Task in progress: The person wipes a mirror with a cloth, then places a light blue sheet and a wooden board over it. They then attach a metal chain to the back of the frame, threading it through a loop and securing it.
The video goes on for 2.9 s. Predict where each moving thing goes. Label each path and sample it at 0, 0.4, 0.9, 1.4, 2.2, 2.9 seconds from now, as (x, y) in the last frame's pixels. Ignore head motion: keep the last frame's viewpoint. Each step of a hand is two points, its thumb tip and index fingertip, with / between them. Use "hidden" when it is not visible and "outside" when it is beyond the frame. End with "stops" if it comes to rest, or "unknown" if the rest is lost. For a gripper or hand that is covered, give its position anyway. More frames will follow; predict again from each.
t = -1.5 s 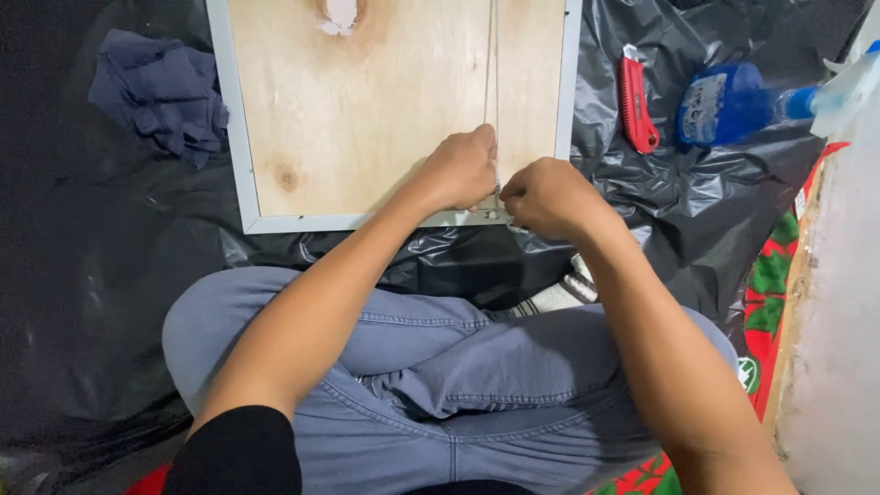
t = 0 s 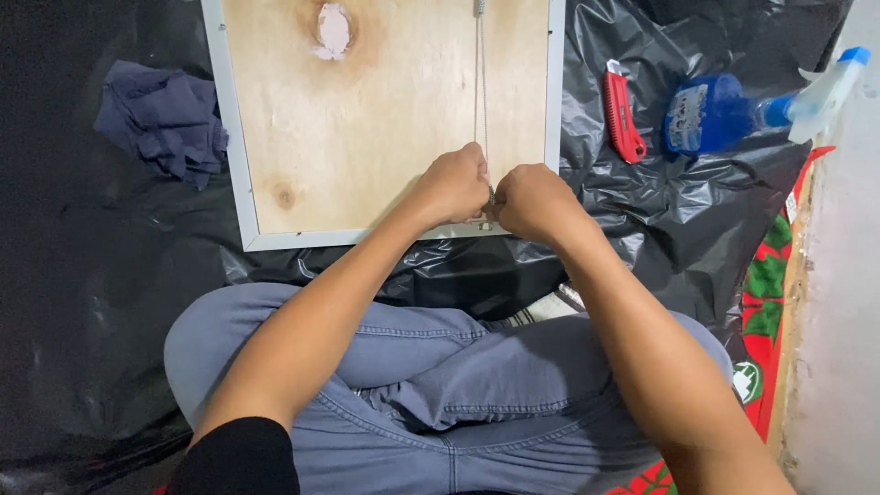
right hand: (503, 209)/(500, 205) (500, 207)/(504, 206) (506, 182)/(507, 187) (495, 208)/(500, 200) (522, 215)/(521, 211) (510, 194)/(510, 188)

